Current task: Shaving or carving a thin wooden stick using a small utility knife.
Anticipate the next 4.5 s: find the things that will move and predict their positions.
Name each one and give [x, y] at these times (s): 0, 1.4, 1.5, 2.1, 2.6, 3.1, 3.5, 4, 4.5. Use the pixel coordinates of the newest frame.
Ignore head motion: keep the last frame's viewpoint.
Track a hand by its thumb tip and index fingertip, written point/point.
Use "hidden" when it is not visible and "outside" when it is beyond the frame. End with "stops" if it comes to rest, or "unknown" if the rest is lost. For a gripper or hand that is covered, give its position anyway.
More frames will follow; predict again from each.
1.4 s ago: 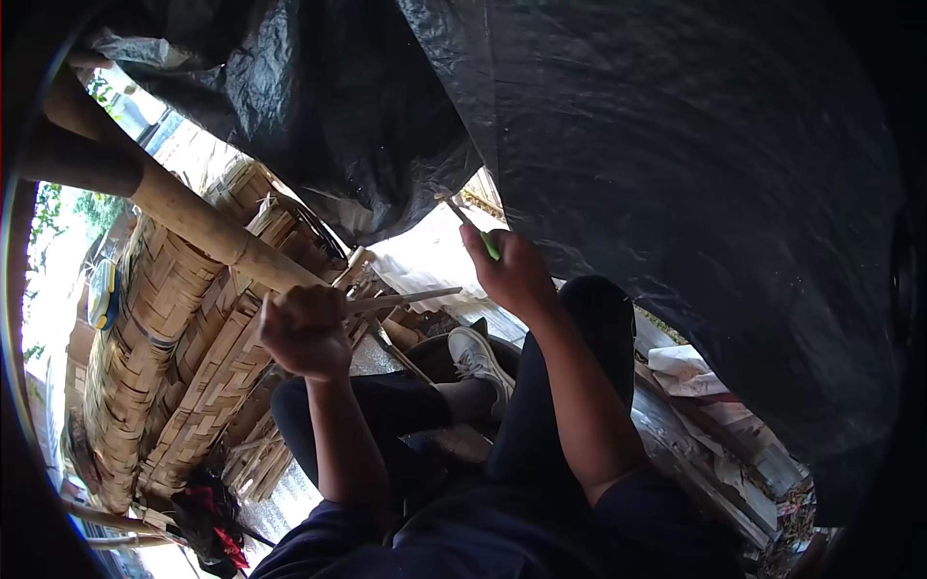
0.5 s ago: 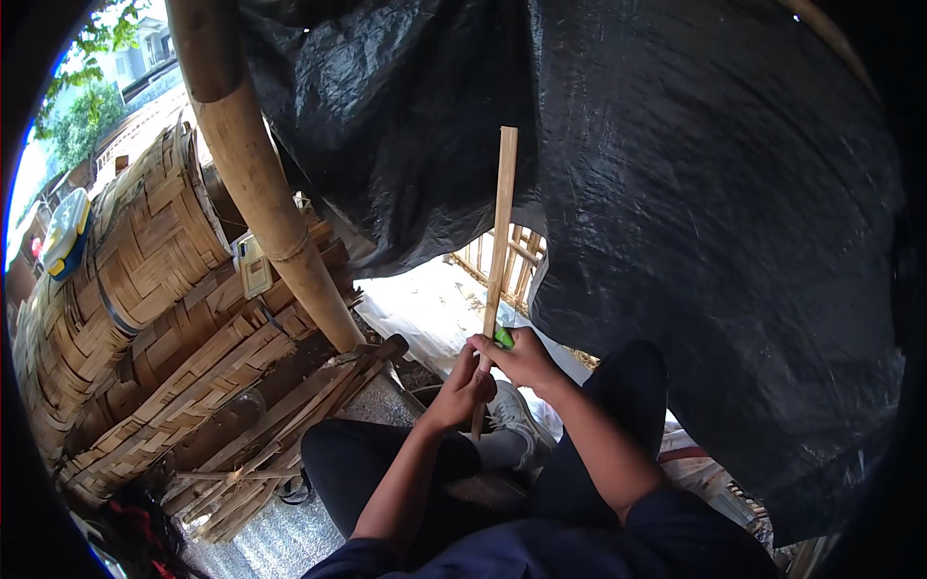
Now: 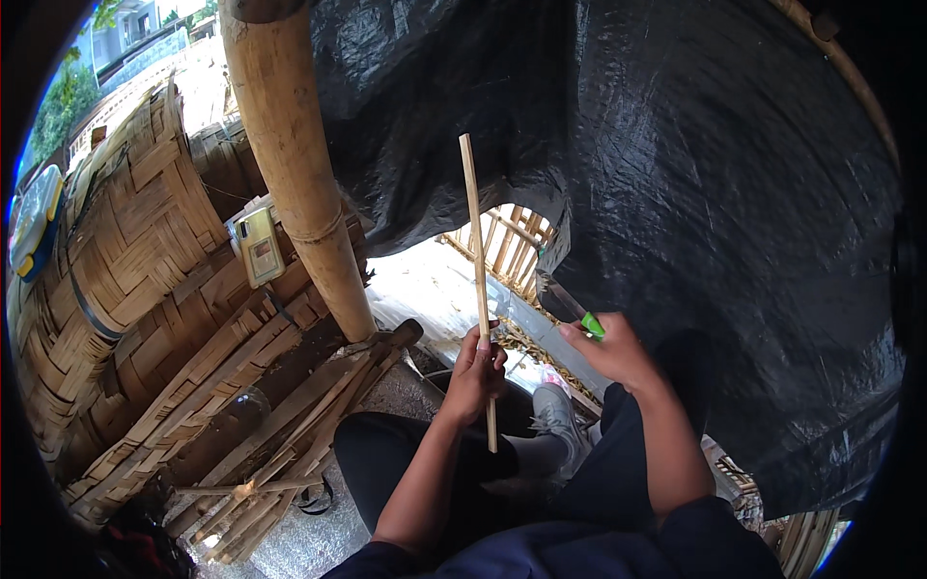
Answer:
thin bamboo stick: [482, 297] [527, 306] [530, 303] [497, 314] [513, 293] [510, 301] [513, 302] [509, 305] [526, 316]
green-handled utility knife: [584, 316] [661, 351] [662, 353] [617, 359] [541, 280] [534, 257] [542, 253] [518, 283] [531, 262]
left hand: [485, 339]/[496, 325] [527, 328]/[536, 318] [527, 328]/[536, 316] [499, 328]/[509, 327] [508, 311]/[517, 318] [510, 306]/[518, 312] [512, 306]/[520, 310] [512, 308]/[522, 315] [519, 318]/[525, 328]
right hand: [566, 331]/[575, 339] [670, 368]/[655, 380] [671, 370]/[654, 381] [627, 373]/[622, 380] [546, 290]/[558, 291] [538, 269]/[556, 269] [540, 263]/[557, 266] [521, 283]/[541, 286] [532, 269]/[549, 275]

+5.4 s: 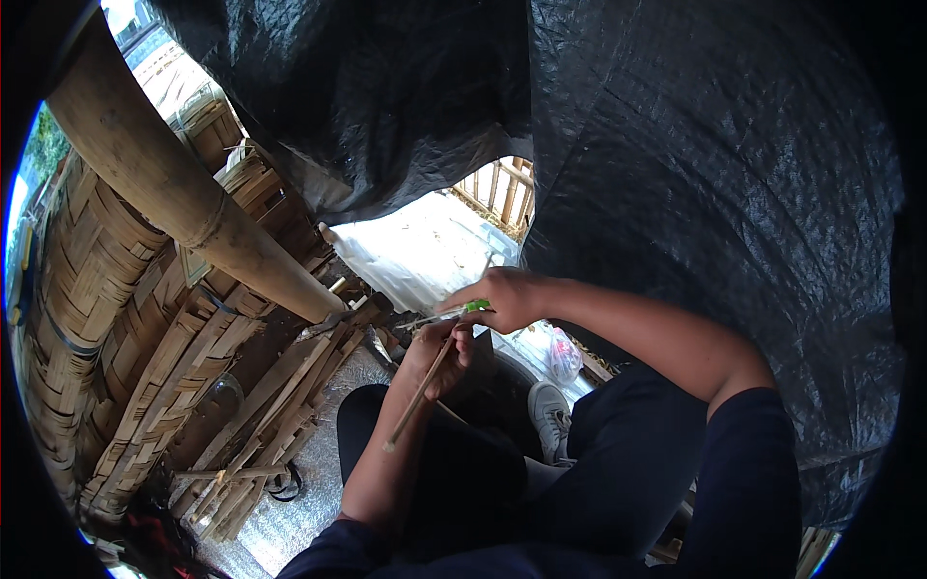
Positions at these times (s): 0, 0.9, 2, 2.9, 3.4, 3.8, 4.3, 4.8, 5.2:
thin bamboo stick: [446, 349] [409, 295] [458, 315] [460, 309] [462, 311] [458, 314] [461, 307] [446, 318] [441, 338]
green-handled utility knife: [458, 311] [457, 308] [474, 344] [486, 343] [515, 309] [475, 347] [498, 353] [542, 309] [630, 194]
left hand: [454, 313]/[463, 316] [386, 306]/[383, 272] [374, 331]/[423, 347] [373, 319]/[423, 346] [398, 337]/[435, 361] [379, 334]/[430, 356] [366, 318]/[421, 338] [369, 308]/[413, 334] [387, 320]/[419, 347]
right hand: [469, 319]/[448, 305] [448, 319]/[450, 323] [485, 344]/[492, 354] [491, 346]/[499, 358] [527, 311]/[531, 327] [487, 347]/[491, 358] [498, 353]/[504, 366] [555, 307]/[559, 324] [632, 195]/[642, 226]

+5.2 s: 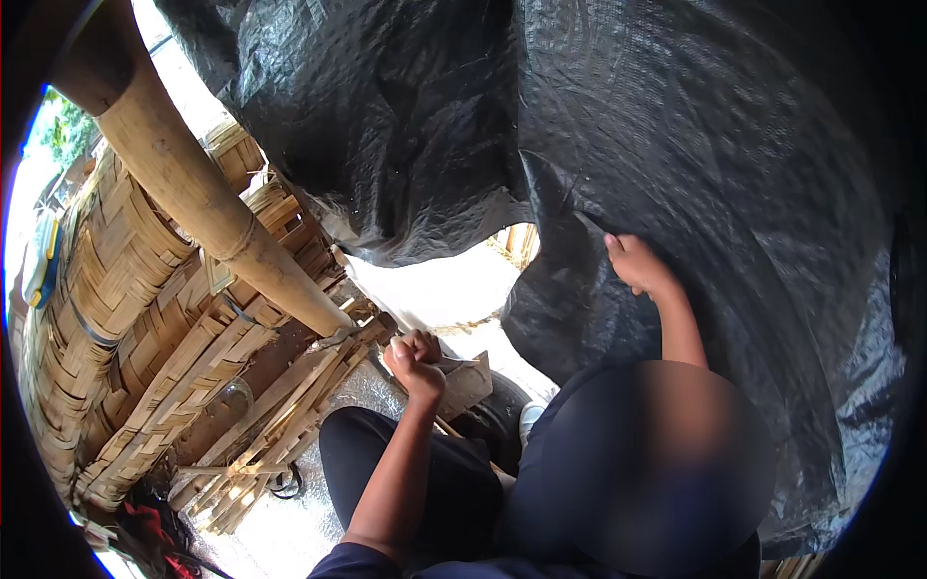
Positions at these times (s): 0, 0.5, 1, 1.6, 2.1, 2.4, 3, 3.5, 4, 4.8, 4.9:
thin bamboo stick: [432, 356] [403, 369] [433, 358] [348, 374] [328, 409] [340, 405] [417, 366] [416, 367] [396, 362] [400, 385] [399, 384]
green-handled utility knife: [604, 234] [465, 298] [491, 306] [462, 302] [433, 297] [449, 295] [589, 240] [546, 262] [495, 280] [483, 336] [459, 353]
left hand: [387, 338]/[413, 363] [349, 353]/[373, 373] [407, 359]/[431, 355] [282, 384]/[314, 391] [237, 449]/[282, 441] [247, 437]/[296, 434] [361, 344]/[405, 350] [417, 341]/[422, 348] [377, 351]/[386, 338] [366, 369]/[386, 362] [353, 370]/[380, 363]
right hand: [606, 236]/[615, 263] [472, 300]/[503, 311] [495, 306]/[517, 312] [469, 304]/[493, 311] [441, 302]/[459, 305] [459, 300]/[475, 303] [591, 246]/[597, 248] [546, 260]/[563, 273] [503, 279]/[522, 292] [482, 345]/[476, 358] [463, 361]/[459, 373]

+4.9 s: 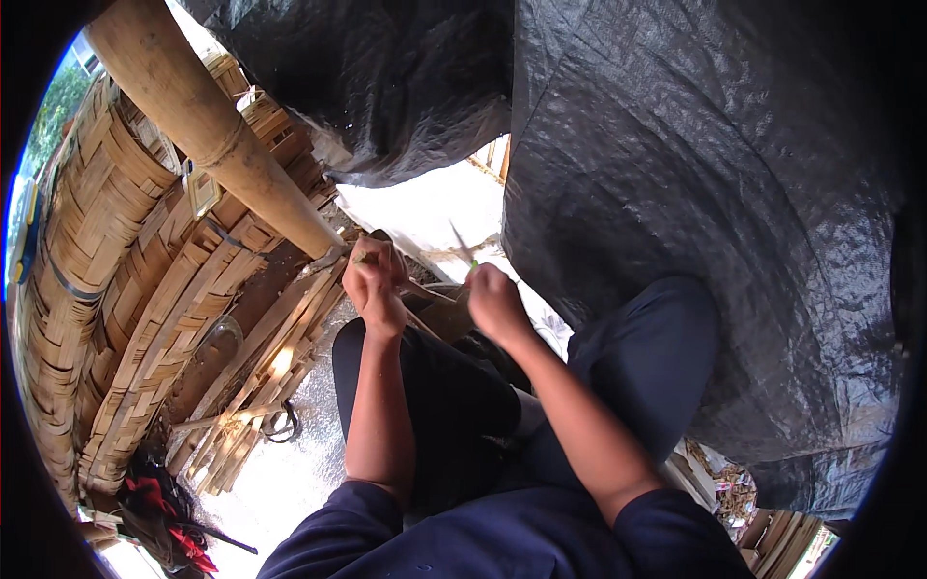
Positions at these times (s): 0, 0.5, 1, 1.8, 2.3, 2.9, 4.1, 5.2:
thin bamboo stick: [410, 287] [399, 285] [412, 275] [402, 274] [395, 279] [414, 265] [375, 275] [380, 274]
green-handled utility knife: [471, 261] [420, 296] [463, 308] [466, 316] [433, 299] [477, 319] [424, 293] [421, 292]
left hand: [358, 269]/[387, 264] [318, 257]/[356, 279] [319, 249]/[363, 274] [308, 247]/[354, 270] [310, 251]/[355, 276] [321, 239]/[364, 263] [279, 249]/[323, 269] [289, 248]/[332, 268]
right hand: [476, 269]/[470, 284] [432, 308]/[436, 311] [454, 313]/[459, 317] [459, 313]/[463, 320] [450, 310]/[450, 315] [470, 324]/[472, 327] [438, 298]/[440, 306] [427, 295]/[432, 292]

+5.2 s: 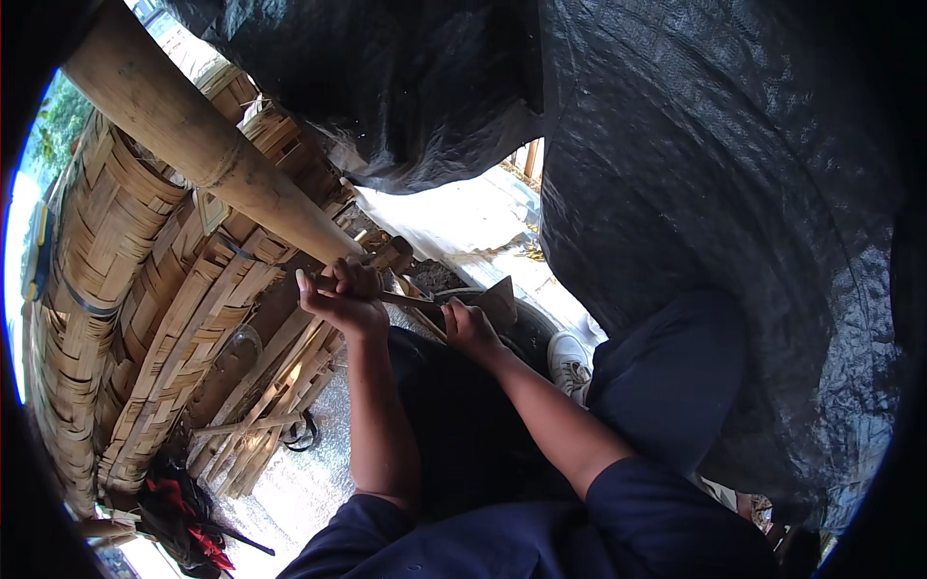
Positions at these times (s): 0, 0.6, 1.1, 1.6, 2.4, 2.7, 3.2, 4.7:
thin bamboo stick: [388, 297] [404, 303] [405, 300] [392, 300] [408, 300] stops
left hand: [291, 273]/[338, 292] [308, 275]/[356, 297] [307, 273]/[357, 294] [298, 275]/[346, 293] [310, 271]/[359, 292] stops

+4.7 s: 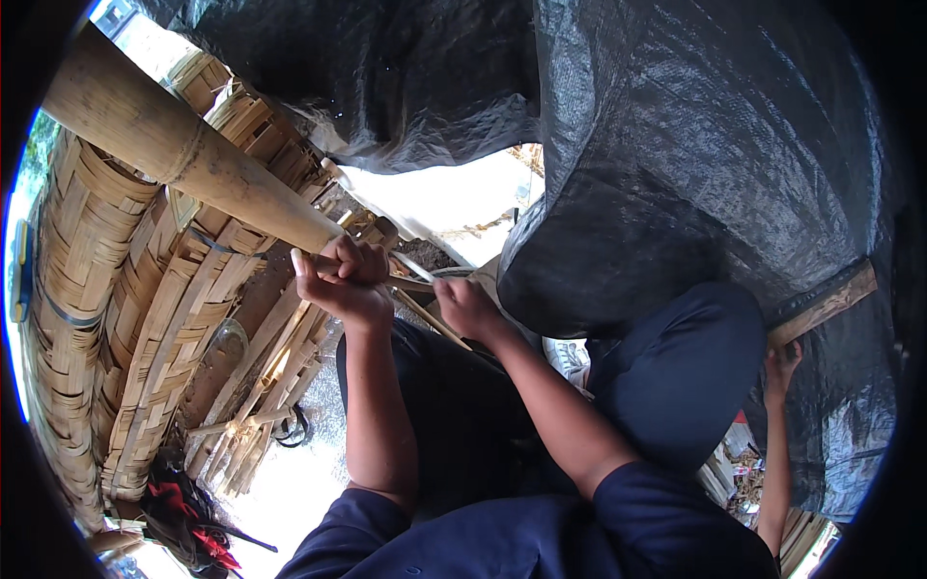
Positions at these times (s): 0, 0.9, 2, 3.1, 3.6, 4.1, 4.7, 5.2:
green-handled utility knife: [433, 279] [425, 278] [472, 297] [480, 295] [453, 288] stops
right hand: [441, 283]/[445, 293] [433, 281]/[437, 295] [471, 294]/[473, 307] [480, 294]/[483, 305] [464, 293]/[462, 304] [468, 288]/[469, 305] [455, 288]/[454, 299] [459, 287]/[463, 301]

